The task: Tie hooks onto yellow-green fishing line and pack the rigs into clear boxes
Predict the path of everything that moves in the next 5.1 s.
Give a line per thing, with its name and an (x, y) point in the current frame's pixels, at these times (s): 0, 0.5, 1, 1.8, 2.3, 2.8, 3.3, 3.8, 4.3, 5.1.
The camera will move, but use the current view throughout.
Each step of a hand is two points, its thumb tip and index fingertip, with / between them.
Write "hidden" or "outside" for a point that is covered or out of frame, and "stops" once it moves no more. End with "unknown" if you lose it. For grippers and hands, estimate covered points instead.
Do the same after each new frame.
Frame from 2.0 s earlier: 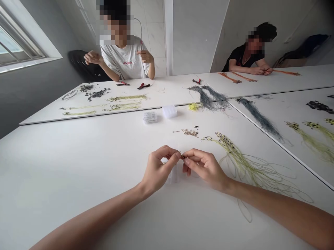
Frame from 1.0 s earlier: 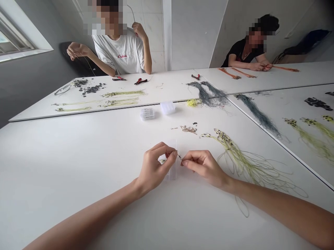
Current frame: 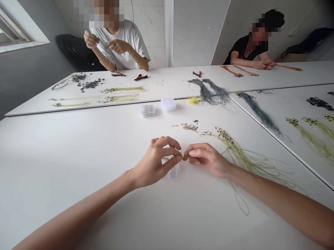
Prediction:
yellow-green fishing line rig with hook: (184, 158) (186, 160) (182, 154) (183, 152) (183, 154) (186, 158) (186, 158) (187, 161) (186, 159) (189, 167)
left hand: (178, 157)/(183, 163) (180, 161)/(185, 167) (178, 152)/(179, 159) (176, 153)/(179, 159) (178, 156)/(181, 159) (181, 163)/(183, 172) (181, 160)/(180, 171) (183, 160)/(184, 170) (184, 158)/(187, 164) (182, 171)/(193, 173)
right hand: (190, 153)/(186, 160) (189, 159)/(191, 161) (187, 163)/(188, 170) (188, 155)/(191, 157) (186, 154)/(186, 158) (188, 156)/(193, 158) (189, 160)/(191, 160) (191, 160)/(185, 155) (193, 159)/(191, 166) (189, 174)/(191, 178)

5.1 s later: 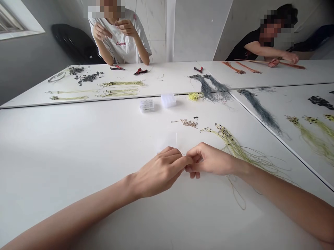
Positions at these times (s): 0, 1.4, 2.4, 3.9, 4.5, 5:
yellow-green fishing line rig with hook: (188, 162) (185, 153) (184, 150) (184, 148) (186, 150) (185, 152)
left hand: (181, 166)/(192, 168) (177, 156)/(187, 152) (182, 150)/(184, 153) (183, 150)/(188, 155) (184, 150)/(186, 163) (183, 148)/(187, 155)
right hand: (187, 169)/(190, 173) (184, 159)/(184, 162) (190, 154)/(183, 157) (184, 152)/(182, 153) (185, 153)/(184, 157) (184, 155)/(181, 156)

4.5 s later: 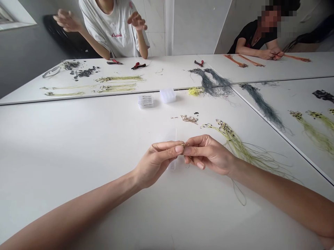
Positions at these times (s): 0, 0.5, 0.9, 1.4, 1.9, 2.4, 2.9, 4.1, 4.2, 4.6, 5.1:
yellow-green fishing line rig with hook: (185, 147) (184, 149) (185, 146) (187, 148) (187, 148) (186, 146) (186, 147) (190, 137) (192, 136) (190, 139) (186, 149)
left hand: (183, 147)/(185, 161) (182, 145)/(187, 153) (185, 149)/(193, 154) (188, 154)/(191, 164) (188, 155)/(191, 167) (186, 151)/(189, 162) (186, 151)/(189, 162) (189, 156)/(188, 168) (190, 156)/(190, 167) (180, 144)/(182, 150) (183, 150)/(184, 153)
right hand: (184, 151)/(183, 154) (184, 152)/(181, 154) (186, 144)/(186, 149) (187, 143)/(187, 148) (186, 144)/(188, 149) (187, 143)/(189, 149) (187, 144)/(187, 150) (192, 137)/(191, 139) (193, 136)/(192, 138) (191, 140)/(189, 141) (187, 154)/(184, 154)

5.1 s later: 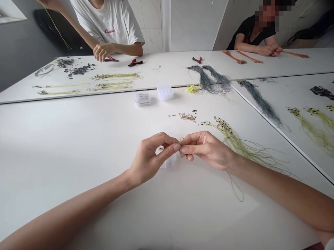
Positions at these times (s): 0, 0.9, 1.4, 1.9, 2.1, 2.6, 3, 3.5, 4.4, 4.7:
left hand: (179, 148)/(179, 151) (183, 150)/(186, 153) (184, 151)/(183, 160) (183, 153)/(184, 162) (184, 154)/(183, 163) (179, 148)/(184, 159) (182, 148)/(186, 158) (181, 147)/(186, 157) (181, 150)/(187, 155) (176, 148)/(184, 139)
right hand: (182, 152)/(180, 151) (184, 142)/(184, 145) (183, 144)/(183, 147) (182, 146)/(183, 149) (182, 147)/(183, 150) (183, 144)/(184, 148) (183, 142)/(185, 145) (183, 143)/(184, 145) (184, 142)/(183, 146) (183, 148)/(181, 153)

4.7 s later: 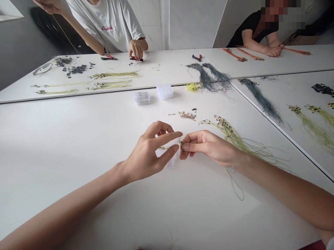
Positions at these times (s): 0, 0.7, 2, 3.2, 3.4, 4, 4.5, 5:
yellow-green fishing line rig with hook: (182, 146) (180, 152) (173, 151) (167, 152) stops
left hand: (176, 148)/(184, 138) (176, 154)/(186, 152) (171, 152)/(173, 160) (166, 152)/(164, 162) (165, 153)/(162, 162) (163, 153)/(161, 162) (163, 153)/(163, 158) (163, 154)/(163, 159)
right hand: (183, 147)/(181, 152) (183, 154)/(184, 152) (180, 154)/(173, 157) (173, 158)/(168, 156) (172, 157)/(168, 157) (170, 152)/(169, 158) stops

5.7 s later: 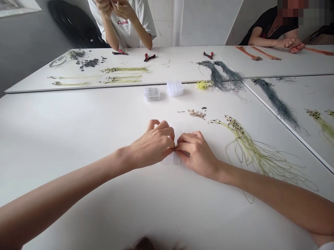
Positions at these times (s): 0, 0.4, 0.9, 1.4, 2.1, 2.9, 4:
left hand: (174, 147)/(172, 154) (173, 147)/(173, 151) (165, 150)/(171, 147) (168, 164)/(173, 152) (168, 164)/(174, 152) (168, 165)/(174, 152) (166, 164)/(172, 149)
right hand: (178, 148)/(177, 155) (178, 148)/(177, 156) (178, 149)/(177, 155) (176, 149)/(176, 155) (180, 152)/(176, 155) stops

